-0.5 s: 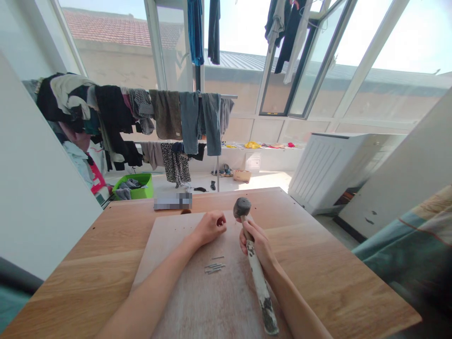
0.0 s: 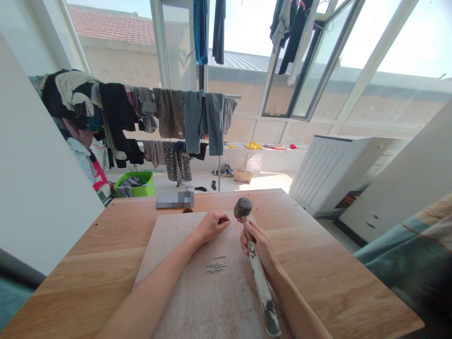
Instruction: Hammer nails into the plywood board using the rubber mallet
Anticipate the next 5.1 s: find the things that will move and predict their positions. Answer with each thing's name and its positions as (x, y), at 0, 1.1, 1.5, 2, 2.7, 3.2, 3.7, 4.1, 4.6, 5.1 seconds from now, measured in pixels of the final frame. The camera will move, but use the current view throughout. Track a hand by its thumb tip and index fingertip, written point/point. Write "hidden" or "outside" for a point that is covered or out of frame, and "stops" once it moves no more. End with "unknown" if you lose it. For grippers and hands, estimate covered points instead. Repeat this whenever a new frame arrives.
rubber mallet with white handle: (254, 255) (249, 258) (249, 259) (249, 252) (254, 251) (254, 256) (243, 256) (242, 257) (241, 259) (247, 256)
steel nail: (220, 257) (220, 257) (220, 257) (220, 257) (222, 237) (218, 220) stops
left hand: (229, 223)/(230, 225) (227, 224)/(229, 226) (227, 225)/(229, 227) (225, 233)/(222, 233) (217, 241)/(220, 240) (217, 220)/(220, 220) (217, 222)/(222, 221) (217, 224)/(223, 218) (214, 227)/(221, 224) (215, 272)/(211, 270)
right hand: (246, 222)/(238, 221) (239, 226)/(232, 228) (237, 228)/(230, 230) (239, 227)/(233, 228) (244, 226)/(240, 226) (244, 228)/(237, 224) (232, 230)/(225, 224) (231, 230)/(223, 228) (228, 234)/(220, 231) (236, 229)/(227, 225)

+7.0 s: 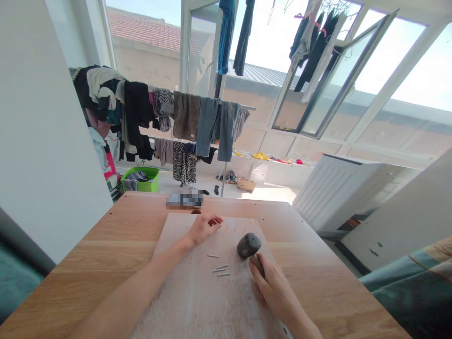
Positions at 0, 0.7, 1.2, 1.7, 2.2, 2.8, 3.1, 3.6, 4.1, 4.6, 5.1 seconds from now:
rubber mallet with white handle: (260, 266) (258, 253) (239, 241) (250, 259) (249, 258) (248, 258) (244, 253) (228, 237) (240, 251) (246, 254) (246, 255)
steel nail: (213, 256) (213, 256) (213, 256) (214, 256) (209, 221) (209, 224) stops
steel nail: hidden hidden hidden hidden hidden hidden hidden hidden (222, 267) (224, 268) (207, 235)
left hand: (222, 226)/(223, 224) (218, 228)/(221, 223) (217, 230)/(222, 219) (213, 259)/(211, 248) (207, 228)/(211, 223) (209, 227)/(212, 225) (208, 228)/(211, 224) (205, 229)/(211, 223) (209, 227)/(208, 221) (219, 276)/(218, 274) (201, 241)/(207, 239)
right hand: (250, 263)/(252, 273) (246, 246)/(247, 254) (228, 231)/(229, 238) (238, 253)/(239, 262) (238, 253)/(239, 263) (238, 253)/(241, 264) (233, 248)/(237, 258) (218, 231)/(219, 237) (231, 249)/(234, 258) (236, 250)/(236, 256) (237, 250)/(236, 256)

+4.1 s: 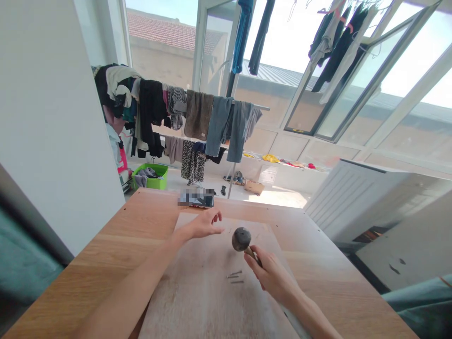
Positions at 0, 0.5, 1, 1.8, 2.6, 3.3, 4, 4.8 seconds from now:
rubber mallet with white handle: (256, 258) (261, 262) (261, 263) (261, 262) (242, 243) (236, 242) (254, 261) (253, 261)
steel nail: (236, 273) (237, 275) (221, 239) (215, 226) (215, 228) (214, 229) hidden hidden
steel nail: hidden hidden (231, 276) (231, 276) (231, 276) (231, 276) (227, 257) (210, 233)
left hand: (222, 230)/(221, 223) (233, 283)/(232, 280) (215, 245)/(220, 243) (212, 229)/(215, 228) (215, 230)/(216, 230) (212, 232)/(210, 233) (224, 258)/(222, 257) (204, 240)/(204, 239)
right hand: (246, 255)/(249, 265) (252, 256)/(250, 262) (252, 256)/(251, 263) (251, 257)/(250, 262) (228, 231)/(228, 237) (225, 234)/(227, 239) (244, 256)/(242, 260) (244, 256)/(242, 260)

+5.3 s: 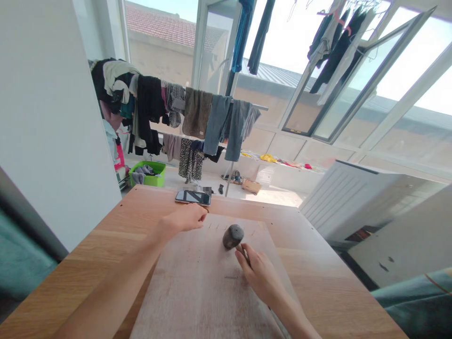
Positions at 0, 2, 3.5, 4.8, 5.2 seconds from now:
rubber mallet with white handle: (246, 256) (226, 237) (249, 261) (220, 234) (222, 238)
steel nail: (230, 277) (230, 277) (207, 230) (194, 223) (194, 226)
left hand: (198, 223)/(201, 226) (200, 229)/(202, 229) (204, 234)/(210, 231) (193, 224)/(198, 217) (193, 227)/(199, 215)
right hand: (238, 252)/(236, 257) (215, 230)/(215, 236) (242, 257)/(239, 259) (209, 226)/(209, 231) (210, 232)/(210, 239)

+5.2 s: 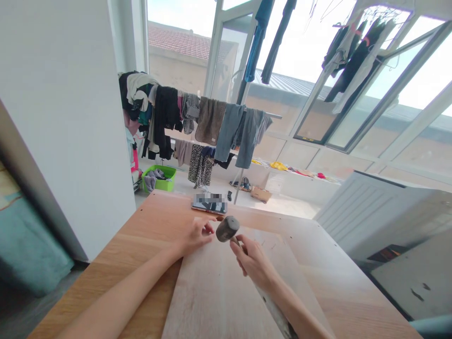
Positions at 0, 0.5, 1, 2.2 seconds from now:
rubber mallet with white handle: (242, 249) (262, 301) (328, 288) (328, 288)
plywood board: (237, 289) (237, 289) (244, 293) (315, 292)
left hand: (212, 235)/(217, 223) (215, 232)/(215, 221) (213, 220)/(213, 217) (266, 222)/(266, 221)
right hand: (232, 242)/(232, 249) (281, 288)/(275, 286) outside/(292, 317) outside/(372, 317)

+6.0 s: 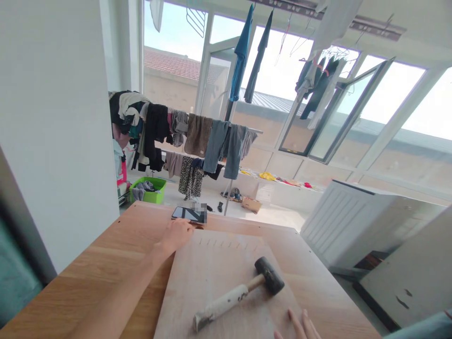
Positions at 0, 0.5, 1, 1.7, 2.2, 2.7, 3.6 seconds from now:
plywood board: (232, 290) (211, 282) stops
left hand: (191, 229)/(193, 234) (196, 221)/(198, 227) (201, 240)/(201, 235) (205, 232)/(203, 228) (205, 238)/(203, 233) (197, 241)/(200, 242) (201, 238)/(206, 241)

